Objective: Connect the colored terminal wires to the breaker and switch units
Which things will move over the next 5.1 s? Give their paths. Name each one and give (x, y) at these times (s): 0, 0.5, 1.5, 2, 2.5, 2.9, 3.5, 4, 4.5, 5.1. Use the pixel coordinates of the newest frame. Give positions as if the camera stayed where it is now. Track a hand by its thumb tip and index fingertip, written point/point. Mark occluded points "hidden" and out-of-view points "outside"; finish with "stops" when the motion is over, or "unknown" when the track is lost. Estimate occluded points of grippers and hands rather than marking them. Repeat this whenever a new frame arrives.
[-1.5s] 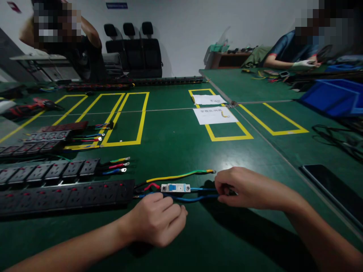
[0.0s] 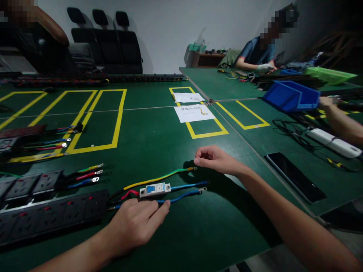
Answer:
left hand: (162, 211)/(169, 204) (163, 213)/(167, 211) (163, 218)/(164, 217) (164, 236)/(161, 240) (166, 242)/(161, 238) (165, 238)/(158, 237) (165, 237)/(158, 238) (165, 234)/(161, 236) (167, 236)/(159, 237) (166, 240)/(160, 238)
right hand: (193, 163)/(198, 165) (190, 164)/(196, 166) (192, 165)/(196, 169) (192, 167)/(196, 173) (192, 167)/(196, 172) (192, 166)/(196, 171) stops

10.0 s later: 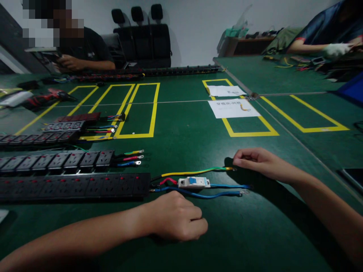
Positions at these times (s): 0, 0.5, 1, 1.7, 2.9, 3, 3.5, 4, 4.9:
left hand: (203, 229)/(195, 226) (203, 229)/(195, 225) (203, 229)/(196, 226) (203, 230)/(196, 226) (171, 184)/(172, 184) (171, 184)/(172, 185) (173, 185)/(173, 185) (175, 172)/(173, 180) (176, 183)/(173, 183)
right hand: (233, 162)/(235, 169) (233, 162)/(234, 169) (233, 162)/(235, 169) (233, 162)/(235, 169) (212, 187)/(208, 185) (211, 187)/(207, 186) (210, 186)/(206, 185) (212, 189)/(207, 183) (217, 180)/(216, 182)

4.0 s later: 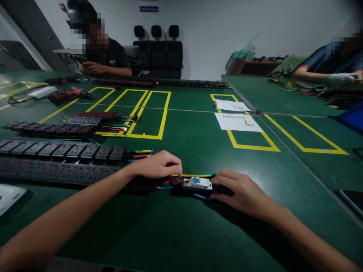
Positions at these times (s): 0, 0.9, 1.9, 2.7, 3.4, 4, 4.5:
left hand: (182, 171)/(179, 179) (182, 182)/(179, 182) (182, 182)/(179, 182) (182, 182)/(180, 182) (182, 182)/(179, 183) (182, 182)/(179, 183) (183, 176)/(179, 181)
right hand: (214, 193)/(210, 187) (220, 184)/(218, 187) stops

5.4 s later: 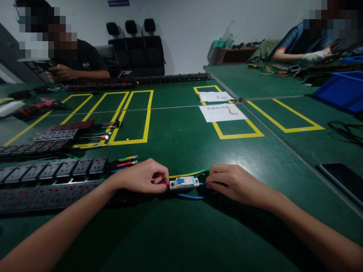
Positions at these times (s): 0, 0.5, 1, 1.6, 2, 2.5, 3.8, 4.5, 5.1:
long blue wire with ring terminal: (192, 197) (192, 197) (192, 197) (192, 197) (192, 197) (192, 197) (193, 196) (194, 209) (194, 207)
left hand: (166, 189)/(165, 189) (165, 190)/(166, 189) (165, 190)/(165, 189) (164, 191)/(166, 189) (165, 191)/(166, 189) (165, 191)/(165, 190) (170, 176)/(165, 185) (169, 173)/(161, 181) (174, 191)/(162, 186)
right hand: (209, 184)/(207, 188) (210, 184)/(206, 189) (210, 184)/(207, 190) (209, 184)/(206, 189) (209, 184)/(206, 189) (210, 184)/(206, 188) (231, 188)/(232, 189) (237, 226)/(231, 219) (232, 218)/(229, 215)

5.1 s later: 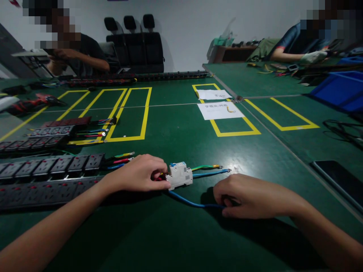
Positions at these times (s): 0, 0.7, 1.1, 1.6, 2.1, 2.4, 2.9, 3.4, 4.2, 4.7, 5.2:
white circuit breaker with blue switch and attached leads: (179, 175) (182, 183) (181, 179) (180, 178) (180, 178) (180, 178) (180, 178) (179, 177) (180, 183) (180, 178) (180, 178)
long blue wire with ring terminal: (190, 203) (194, 203) (191, 203) (191, 204) (191, 206) (189, 198) (190, 197) (174, 201) stops
left hand: (170, 187)/(159, 182) (167, 185)/(164, 186) (168, 188)/(165, 185) (153, 183)/(150, 188) (158, 192)/(156, 192) (158, 191)/(156, 193) (159, 191)/(158, 192) (153, 182)/(153, 187) (161, 184)/(163, 182) (162, 179)/(162, 178) (153, 184)/(153, 177)
right hand: (227, 214)/(224, 211) (227, 212)/(223, 209) (227, 213)/(223, 208) (229, 218)/(224, 213) (229, 214)/(225, 211) (220, 191)/(219, 191) (215, 189)/(214, 183) (188, 182)/(180, 164) (188, 184)/(183, 183) (185, 182)/(184, 181) (186, 181)/(185, 180)

